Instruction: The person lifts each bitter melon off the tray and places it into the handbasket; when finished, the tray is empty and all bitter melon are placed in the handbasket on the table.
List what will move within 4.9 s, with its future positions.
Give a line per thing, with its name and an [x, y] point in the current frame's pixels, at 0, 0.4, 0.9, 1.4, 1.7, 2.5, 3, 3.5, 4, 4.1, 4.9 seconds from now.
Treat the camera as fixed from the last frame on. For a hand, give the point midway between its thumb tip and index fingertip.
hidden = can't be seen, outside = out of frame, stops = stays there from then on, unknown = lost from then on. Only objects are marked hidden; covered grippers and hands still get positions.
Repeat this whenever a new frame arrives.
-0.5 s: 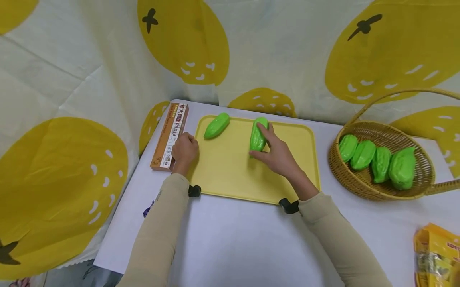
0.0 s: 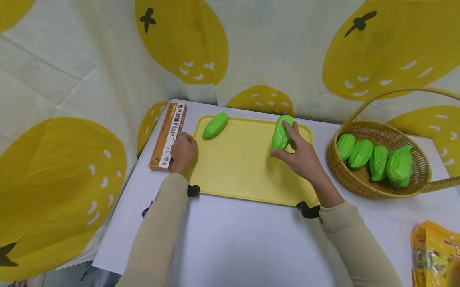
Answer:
plump green bitter melon: [282, 133] [300, 137] [332, 140] [372, 144] [377, 152] [376, 152] [376, 152] [377, 154] [372, 161] stops
right hand: [283, 135] [301, 140] [335, 143] [375, 143] [380, 149] [378, 149] [378, 149] [380, 150] [371, 145] [365, 142] [295, 126]

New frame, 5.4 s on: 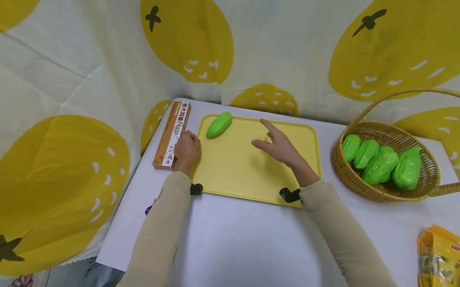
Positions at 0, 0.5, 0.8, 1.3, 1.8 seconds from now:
right hand: [262, 129] [243, 128] [236, 125] [228, 119] [220, 117]

